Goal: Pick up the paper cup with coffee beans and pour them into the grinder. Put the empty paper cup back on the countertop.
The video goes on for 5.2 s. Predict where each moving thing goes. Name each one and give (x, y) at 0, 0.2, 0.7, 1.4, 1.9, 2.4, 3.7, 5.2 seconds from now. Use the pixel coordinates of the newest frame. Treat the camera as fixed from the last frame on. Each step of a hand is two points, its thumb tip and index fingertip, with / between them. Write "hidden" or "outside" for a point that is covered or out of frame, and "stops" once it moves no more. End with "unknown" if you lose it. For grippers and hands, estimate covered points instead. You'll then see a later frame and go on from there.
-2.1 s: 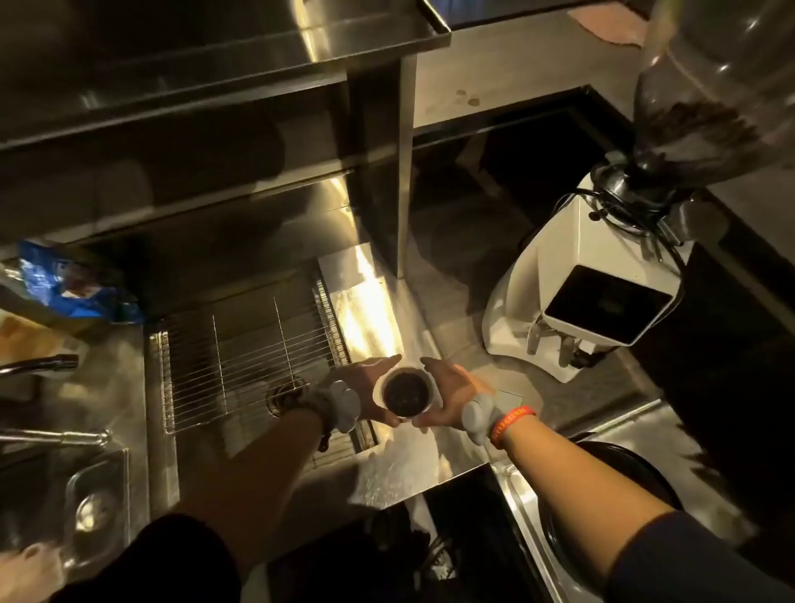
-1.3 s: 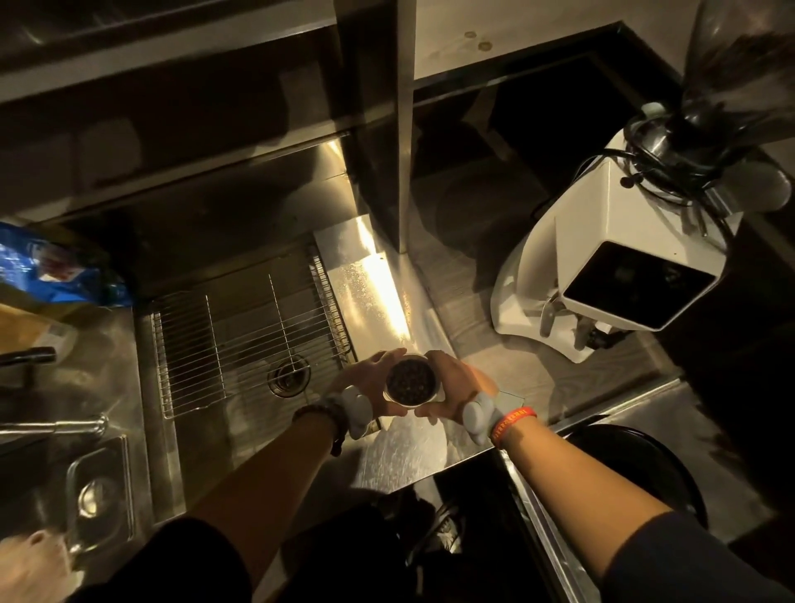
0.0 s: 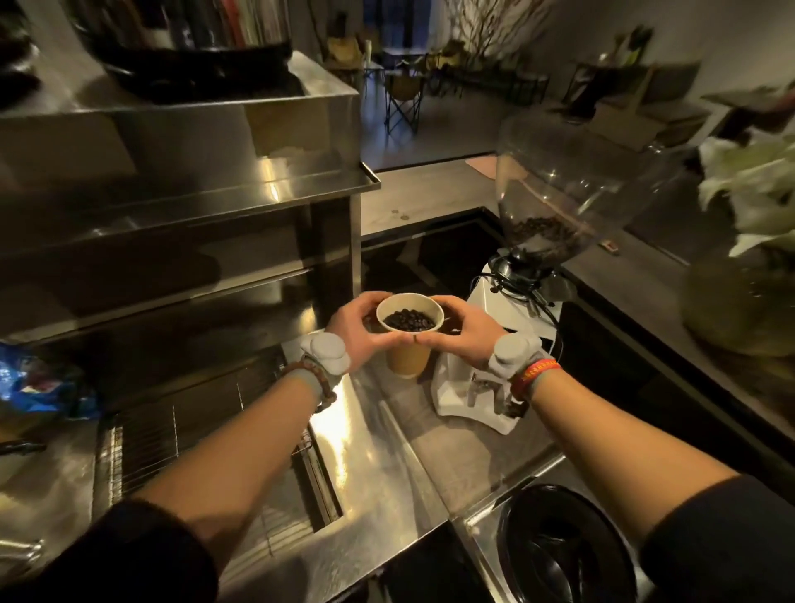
brown paper cup: (409, 333) (417, 298) (442, 210) (505, 95) (531, 94) (544, 116) (394, 239) (371, 448)
left hand: (411, 336)/(396, 297) (424, 294)/(403, 257) (461, 182)/(428, 156) (551, 75)/(511, 37) (544, 128)/(558, 57) (529, 155)/(583, 106) (410, 238)/(382, 195) (378, 472)/(360, 422)
right hand: (415, 336)/(421, 302) (426, 298)/(432, 262) (452, 183)/(461, 166) (651, 75)/(647, 91) (649, 100)/(652, 132) (639, 111)/(652, 137) (400, 239)/(410, 206) (367, 465)/(387, 422)

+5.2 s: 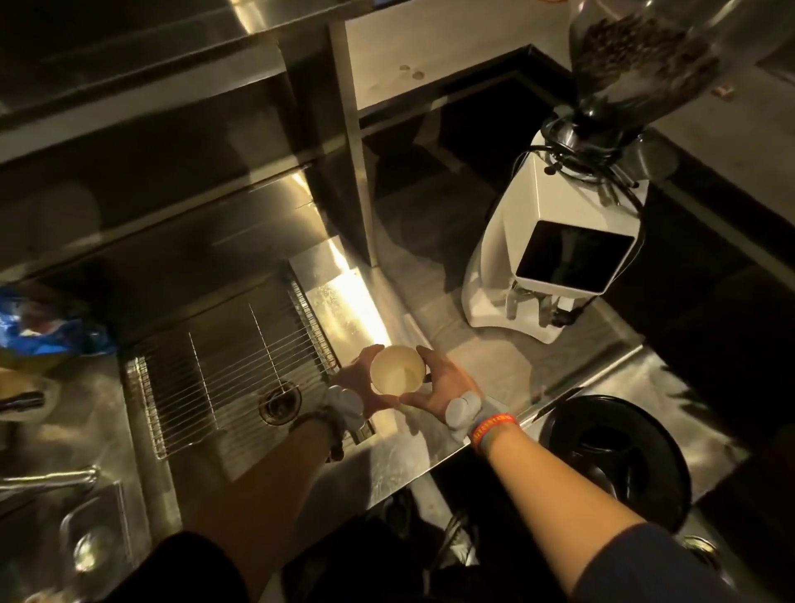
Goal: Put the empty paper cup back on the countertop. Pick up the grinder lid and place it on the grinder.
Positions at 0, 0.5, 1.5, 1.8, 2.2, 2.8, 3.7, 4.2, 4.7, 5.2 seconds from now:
brown paper cup: (397, 373) (449, 361) (414, 384) (414, 384) (414, 384) (414, 384) (414, 384) hidden hidden hidden
round black grinder lid: (615, 464) (615, 464) (615, 464) (658, 470) (650, 472) (712, 460) outside hidden hidden outside
left hand: (407, 401)/(383, 347) (459, 398)/(430, 318) (595, 423)/(579, 397) (574, 423)/(557, 408) (564, 431)/(551, 411) (594, 399)/(585, 384) outside outside unknown
right hand: (394, 397)/(413, 346) (452, 382)/(485, 332) (685, 475)/(710, 471) (676, 500)/(690, 499) (676, 515)/(682, 506) (730, 494)/(732, 489) outside unknown

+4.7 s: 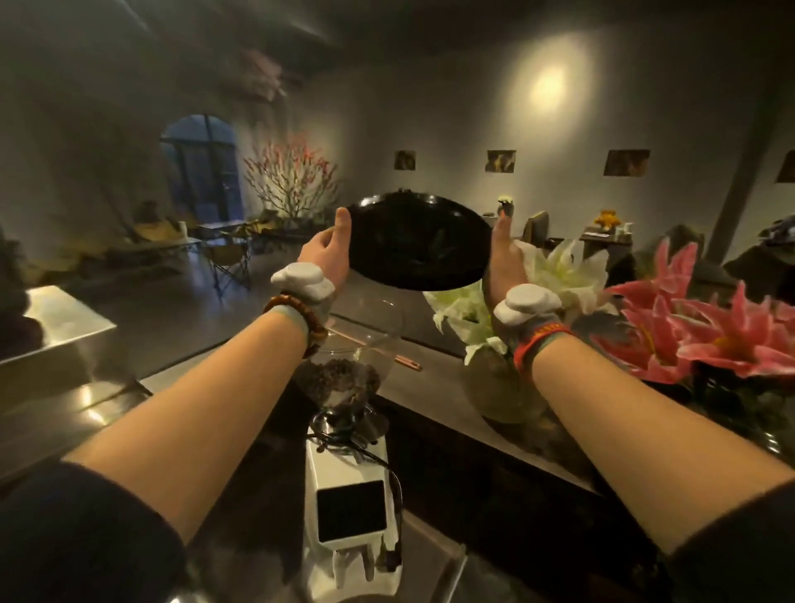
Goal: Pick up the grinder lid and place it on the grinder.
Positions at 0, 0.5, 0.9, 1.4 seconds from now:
round black grinder lid: (416, 240) (348, 287) (331, 313) (332, 316)
left hand: (343, 206)/(344, 233) (296, 277)/(293, 279) (292, 312)/(284, 307) (292, 319)/(282, 314)
right hand: (502, 216)/(483, 239) (398, 273)/(402, 273) (367, 306)/(387, 293) (370, 312)/(391, 296)

